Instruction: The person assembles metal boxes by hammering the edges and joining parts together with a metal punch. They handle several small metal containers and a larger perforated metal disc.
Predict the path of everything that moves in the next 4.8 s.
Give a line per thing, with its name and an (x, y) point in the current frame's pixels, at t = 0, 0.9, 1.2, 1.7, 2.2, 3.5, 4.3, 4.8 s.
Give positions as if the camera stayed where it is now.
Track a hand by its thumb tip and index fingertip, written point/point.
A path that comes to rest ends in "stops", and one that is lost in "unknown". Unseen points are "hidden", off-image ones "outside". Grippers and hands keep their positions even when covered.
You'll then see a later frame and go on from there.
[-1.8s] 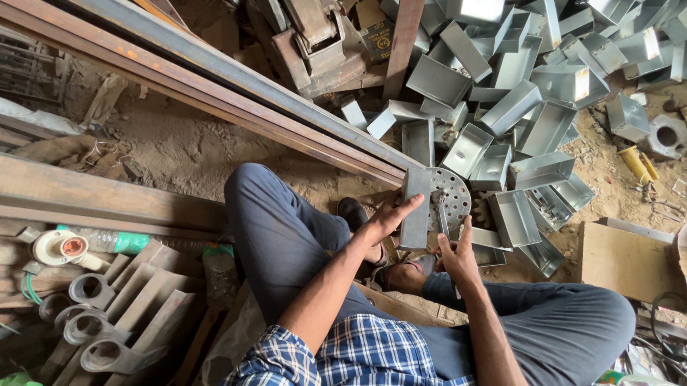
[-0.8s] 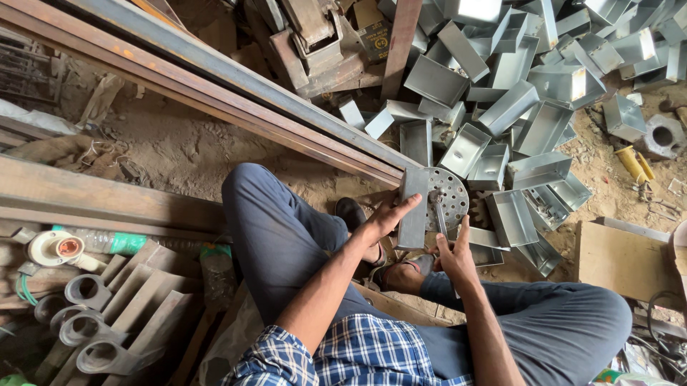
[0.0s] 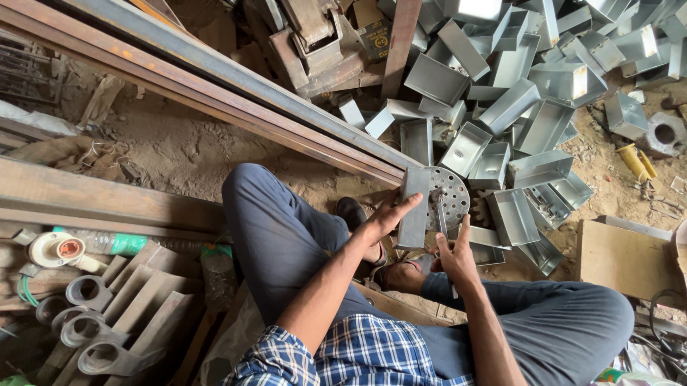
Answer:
rectangular sheet metal box: (413, 207) (413, 208) (412, 207) (405, 208) (395, 209) (448, 199) (434, 201) (419, 190)
metal-handled hammer: (442, 222) (442, 223) (440, 222) (435, 221) (435, 224) (525, 205) (494, 213) (492, 212)
left hand: (417, 199)/(415, 196) (417, 199)/(417, 204) (417, 199)/(417, 198) (410, 196)/(416, 203) (400, 194)/(402, 197) (461, 218)/(439, 161) (444, 216)/(427, 164) (427, 169)/(415, 168)
right hand: (439, 236)/(473, 217) (438, 236)/(473, 218) (437, 236)/(472, 218) (432, 237)/(470, 217) (431, 239)/(470, 220) (507, 236)/(538, 206) (487, 237)/(499, 214) (486, 230)/(494, 215)

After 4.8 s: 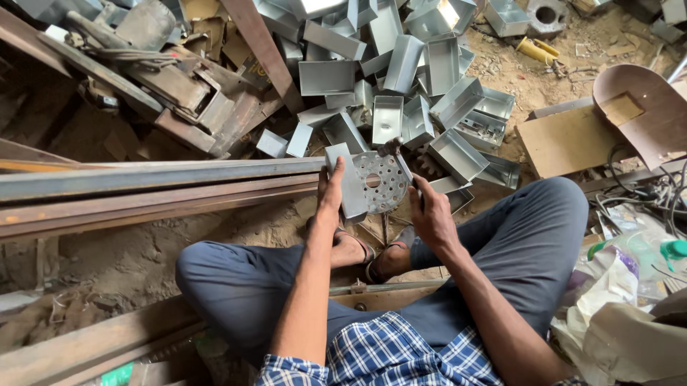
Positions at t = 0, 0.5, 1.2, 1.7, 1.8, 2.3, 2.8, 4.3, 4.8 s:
rectangular sheet metal box: (348, 180) (351, 177) (351, 180) (353, 185) (355, 168) (354, 166) (357, 166) (384, 169) (382, 141)
metal-handled hammer: (406, 169) (383, 179) (400, 151) (387, 190) (399, 154) (371, 169) (374, 157) (409, 183) (408, 183)
left hand: (340, 160)/(336, 162) (345, 164)/(332, 163) (344, 166)/(341, 161) (347, 167)/(339, 162) (350, 171)/(341, 166) (351, 161)/(349, 160) (351, 170)/(350, 162) (384, 151)/(365, 159) (400, 150)/(369, 146)
right hand: (408, 187)/(409, 171) (391, 196)/(394, 184) (402, 171)/(405, 174) (394, 202)/(398, 201) (399, 193)/(407, 177) (379, 188)/(387, 190) (379, 179)/(387, 185) (413, 195)/(415, 206) (413, 196)/(415, 206)

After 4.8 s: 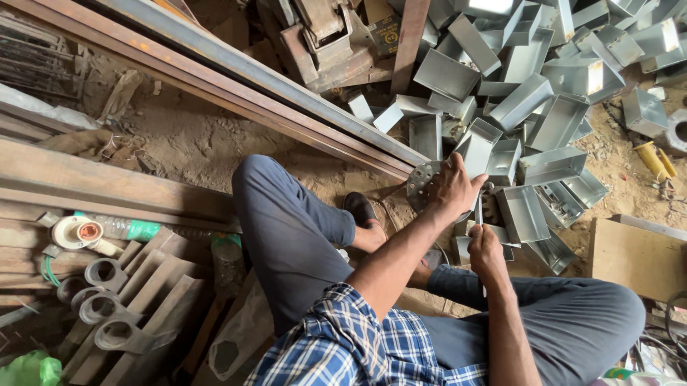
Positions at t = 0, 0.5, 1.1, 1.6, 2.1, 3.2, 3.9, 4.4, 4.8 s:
rectangular sheet metal box: (472, 161) (477, 171) (451, 171) (446, 175) (447, 176) (432, 172) (442, 196) (442, 190) (440, 182)
metal-handled hammer: (479, 211) (480, 215) (494, 206) (526, 188) (525, 183) (502, 208) (486, 189) (493, 185) (489, 179)
left hand: (485, 178)/(456, 159) (476, 206)/(445, 150) (450, 201)/(427, 153) (446, 202)/(426, 153) (444, 205)/(426, 153) (445, 203)/(413, 155) (446, 233)/(429, 171) (451, 231)/(435, 172) (447, 220)/(425, 158)
right hand: (478, 226)/(472, 235) (482, 225)/(475, 231) (492, 222)/(484, 228) (516, 207)/(513, 216) (515, 206)/(508, 217) (495, 220)/(483, 232) (466, 211)/(461, 208) (468, 203)/(466, 210) (467, 197)/(463, 201)

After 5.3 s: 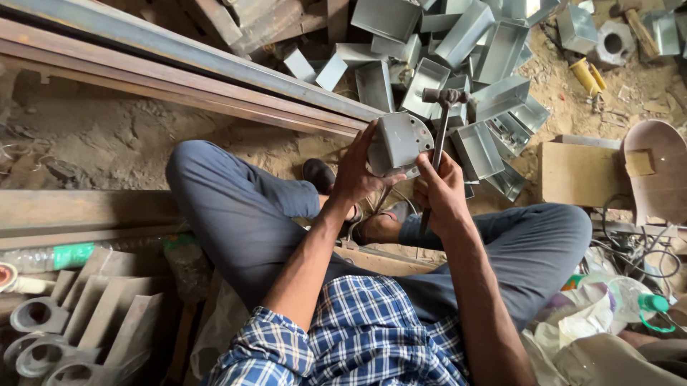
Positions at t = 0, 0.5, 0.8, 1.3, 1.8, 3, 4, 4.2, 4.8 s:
rectangular sheet metal box: (393, 143) (394, 145) (391, 147) (393, 147) (386, 181) (382, 143) (381, 140) (387, 129) (393, 125)
metal-handled hammer: (440, 134) (437, 136) (433, 133) (432, 135) (411, 163) (428, 164) (454, 140) (438, 165) (444, 144)
left hand: (404, 181)/(376, 119) (405, 183)/(374, 121) (401, 184)/(373, 123) (390, 170)/(376, 123) (345, 146)/(372, 171) (371, 128)/(361, 115) (398, 172)/(368, 111) (400, 166)/(372, 104) (401, 165)/(376, 102)
right hand: (423, 153)/(425, 163) (421, 148)/(421, 155) (419, 147)/(420, 156) (415, 145)/(415, 156) (403, 188)/(410, 198) (419, 200)/(428, 195) (456, 168)/(441, 180) (451, 187)/(444, 198) (447, 176)/(445, 191)

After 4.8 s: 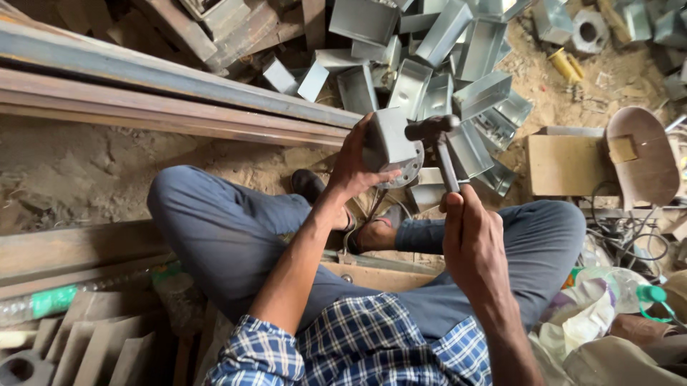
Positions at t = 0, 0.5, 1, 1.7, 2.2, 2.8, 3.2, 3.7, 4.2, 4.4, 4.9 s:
rectangular sheet metal box: (388, 139) (384, 144) (386, 145) (385, 137) (374, 188) (366, 184) (372, 186) (371, 179) (368, 184) stops
metal-handled hammer: (445, 163) (452, 176) (437, 180) (483, 161) (437, 164) (406, 142) (399, 157) (404, 168) (401, 178) stops
left hand: (398, 180)/(368, 117) (397, 180)/(366, 117) (396, 184)/(365, 120) (398, 181)/(364, 110) (378, 169)/(355, 164) (369, 166)/(345, 166) (371, 165)/(349, 168) (368, 164)/(362, 160) (364, 166)/(366, 172) (364, 166)/(369, 175) (365, 166)/(366, 184)
right hand: (452, 198)/(449, 213) (449, 203)/(457, 196) (450, 202)/(449, 211) (474, 197)/(459, 219) (444, 194)/(451, 153) (417, 183)/(410, 145) (413, 180)/(408, 150) (411, 192)/(407, 163) (406, 198)/(403, 169) stops

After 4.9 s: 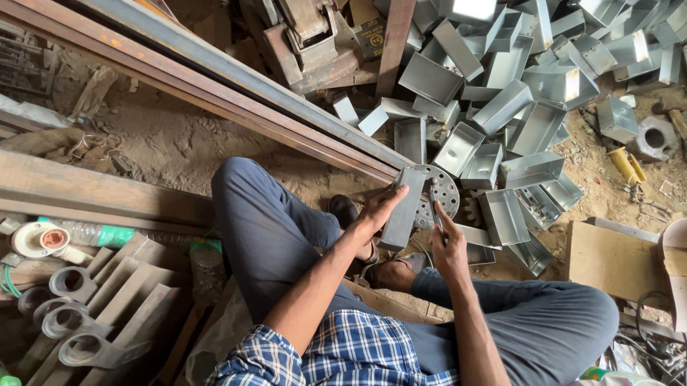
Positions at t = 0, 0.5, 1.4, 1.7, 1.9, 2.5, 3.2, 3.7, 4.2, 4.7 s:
left hand: (403, 189)/(400, 206) (404, 189)/(398, 209) (402, 191)/(400, 189) (403, 191)/(401, 189) (403, 190)/(401, 189) (399, 200)/(390, 202) (406, 197)/(402, 199) (404, 192)/(398, 193) stops

